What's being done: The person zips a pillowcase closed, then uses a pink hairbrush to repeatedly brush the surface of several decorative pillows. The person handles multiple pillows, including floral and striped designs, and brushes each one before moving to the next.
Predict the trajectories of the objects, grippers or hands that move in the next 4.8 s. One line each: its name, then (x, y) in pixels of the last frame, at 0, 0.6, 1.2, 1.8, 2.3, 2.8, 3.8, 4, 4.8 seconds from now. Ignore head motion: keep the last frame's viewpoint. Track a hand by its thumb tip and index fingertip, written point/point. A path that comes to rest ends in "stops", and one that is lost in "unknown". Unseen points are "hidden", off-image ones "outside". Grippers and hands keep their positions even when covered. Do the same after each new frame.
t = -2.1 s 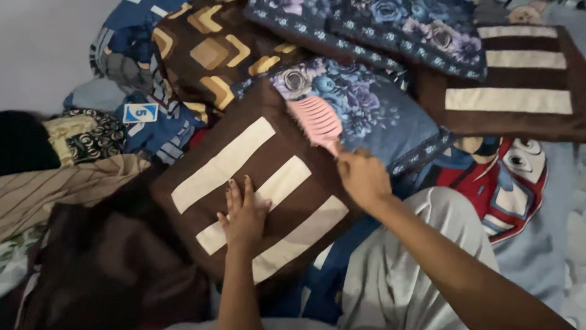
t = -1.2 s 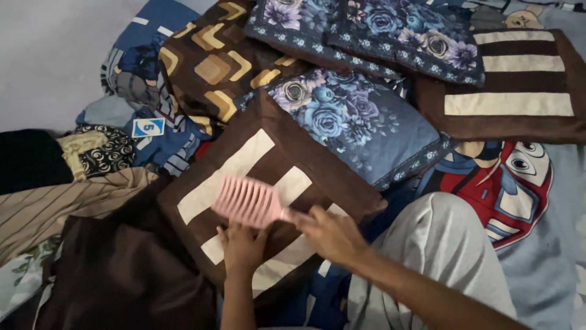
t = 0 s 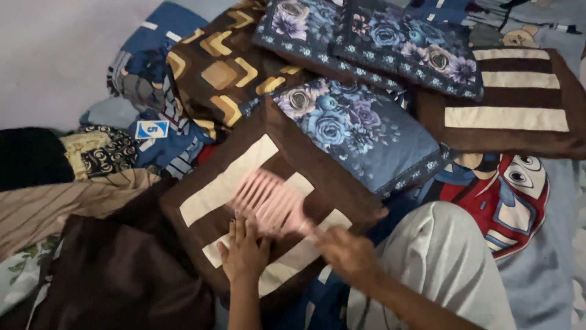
pink hairbrush: (282, 211) (288, 200) (317, 176) (331, 179) (333, 217) (295, 227) (284, 230) (287, 208) (330, 196)
left hand: (270, 236)/(250, 214) (270, 233)/(248, 210) (272, 237)/(248, 211) (273, 234)/(252, 207) (285, 271)/(241, 224) (264, 294)/(243, 229) (242, 279)/(215, 249) (248, 283)/(211, 252) (239, 266)/(210, 246)
right hand: (325, 251)/(319, 246) (330, 235)/(323, 225) (347, 225)/(340, 199) (359, 227)/(354, 203) (360, 271)/(357, 235) (333, 268)/(322, 238) (324, 271)/(310, 244) (317, 260)/(309, 231) (360, 245)/(349, 217)

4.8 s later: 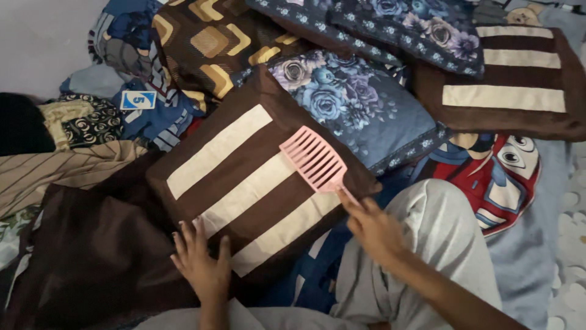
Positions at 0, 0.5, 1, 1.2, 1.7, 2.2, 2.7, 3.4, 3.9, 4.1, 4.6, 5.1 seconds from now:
pink hairbrush: (322, 171) (299, 209) (288, 169) (240, 211) (325, 142) (248, 210) (245, 162) (313, 114) (242, 171) (288, 114) (227, 168) (218, 165)
left hand: (228, 240)/(198, 219) (269, 259)/(232, 214) (269, 252)/(224, 215) (267, 249)/(205, 220) (270, 252)/(212, 219) (267, 252)/(204, 231) (268, 250)/(201, 231) (270, 254)/(201, 232) (271, 249)/(202, 226) (271, 245)/(202, 222) (250, 226)/(207, 188) (250, 223)/(208, 187)
right hand: (351, 219)/(341, 192) (338, 254)/(321, 228) (316, 218)/(313, 207) (283, 252)/(267, 229) (337, 187)/(337, 184) (288, 236)/(267, 222) (280, 203)/(266, 186) (324, 154)/(316, 131) (280, 200)/(264, 176) (310, 150)/(306, 123) (264, 197)/(243, 178) (258, 189)/(236, 175)

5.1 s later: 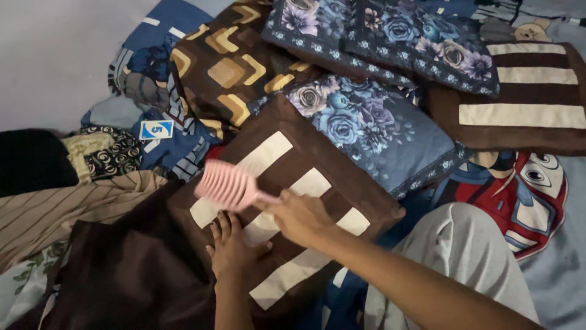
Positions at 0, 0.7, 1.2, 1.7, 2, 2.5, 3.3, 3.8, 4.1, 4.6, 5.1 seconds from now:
pink hairbrush: (240, 191) (221, 208) (306, 123) (306, 130) (308, 130) (308, 125) (305, 119) (268, 164) (294, 134) (301, 150) (269, 151)
right hand: (280, 214)/(257, 200) (258, 224)/(239, 216) (328, 152)/(313, 138) (325, 172)/(312, 147) (325, 174)/(313, 148) (327, 173)/(313, 145) (329, 158)/(311, 139) (303, 184)/(302, 181) (320, 161)/(320, 159) (334, 177)/(331, 167) (297, 192)/(291, 180)

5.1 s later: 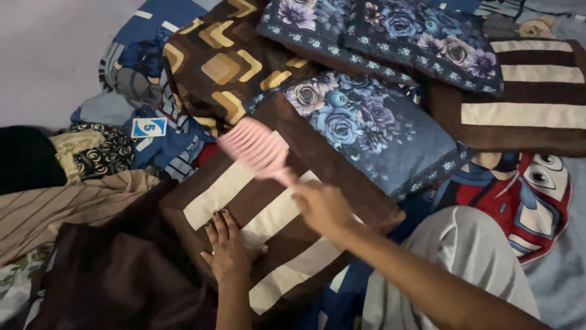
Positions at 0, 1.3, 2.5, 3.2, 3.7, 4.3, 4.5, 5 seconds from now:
pink hairbrush: (266, 157) (279, 179) (298, 176) (397, 127) stops
brown pillow with cream stripes: (277, 208) (277, 208) (277, 208) (277, 208) (280, 208) (210, 129) (256, 150) (283, 176)
left hand: (266, 252)/(225, 213) (268, 252)/(227, 209) (270, 254)/(227, 211) (270, 256)/(226, 213) (265, 253)/(230, 219) (111, 197)/(162, 115) (142, 189)/(164, 144) (185, 214)/(177, 208)
right hand: (295, 197)/(290, 185) (324, 204)/(318, 200) (353, 209)/(347, 205) (354, 189)/(368, 176) (331, 219)/(347, 208) (330, 178)/(327, 179) (358, 183)/(359, 182) (403, 203)/(400, 169)

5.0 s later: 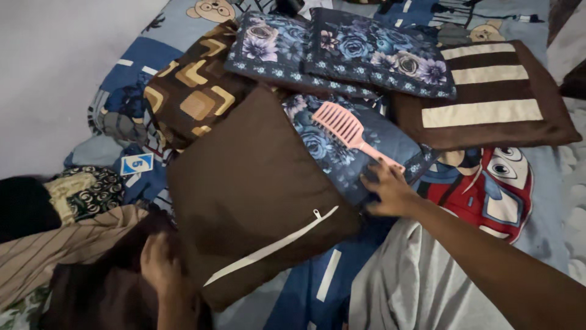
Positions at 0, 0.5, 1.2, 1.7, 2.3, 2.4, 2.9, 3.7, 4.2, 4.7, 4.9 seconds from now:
pink hairbrush: (351, 135) (334, 129) (229, 204) (231, 216) (247, 263) (263, 252) (297, 194) (318, 204) (236, 278) (294, 204) (234, 252)
brown pillow with cream stripes: (255, 192) (255, 192) (255, 192) (255, 192) (255, 192) (257, 191) (247, 206) stops
left hand: (158, 238)/(152, 233) (281, 228)/(239, 200) (274, 231)/(240, 215) (245, 251)/(201, 235) (217, 278)/(191, 272) (221, 280)/(193, 273) (218, 301)/(214, 297) (241, 290)/(198, 260) (231, 292)/(209, 267) (247, 281)/(205, 261) (252, 288)/(213, 267)
right hand: (366, 206)/(360, 174) (365, 162)/(369, 160) (274, 230)/(271, 197) (282, 220)/(272, 199) (295, 289)/(274, 268) (305, 281)/(286, 260) (318, 244)/(312, 224) (346, 254)/(329, 225) (280, 297)/(251, 290) (315, 260)/(300, 232) (278, 292)/(251, 271)

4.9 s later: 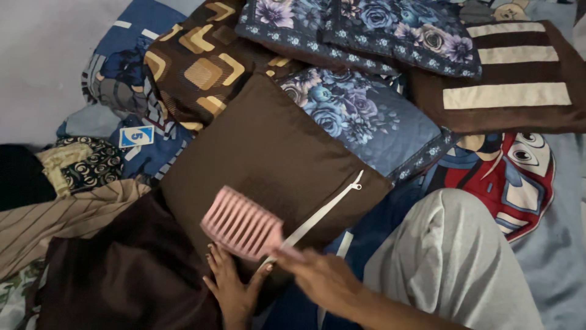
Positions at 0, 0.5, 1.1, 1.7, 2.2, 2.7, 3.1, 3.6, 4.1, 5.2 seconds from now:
pink hairbrush: (256, 232) (302, 180) (241, 242) (263, 199) (308, 154) (276, 209) (272, 191) (304, 149) (273, 172) (256, 133)
left hand: (266, 270)/(225, 248) (277, 273)/(219, 248) (277, 272)/(223, 249) (280, 271)/(219, 246) (282, 272)/(224, 248) (283, 270)/(234, 243) (279, 247)/(236, 226) (283, 250)/(239, 226) (281, 258)/(229, 218) (275, 254)/(244, 196)
right hand: (299, 275)/(272, 253) (334, 222)/(322, 201) (278, 273)/(255, 248) (300, 239)/(279, 214) (333, 202)/(320, 170) (321, 241)/(295, 217) (312, 231)/(290, 204) (325, 197)/(313, 166) (309, 206)/(295, 187) (285, 174)/(268, 153)

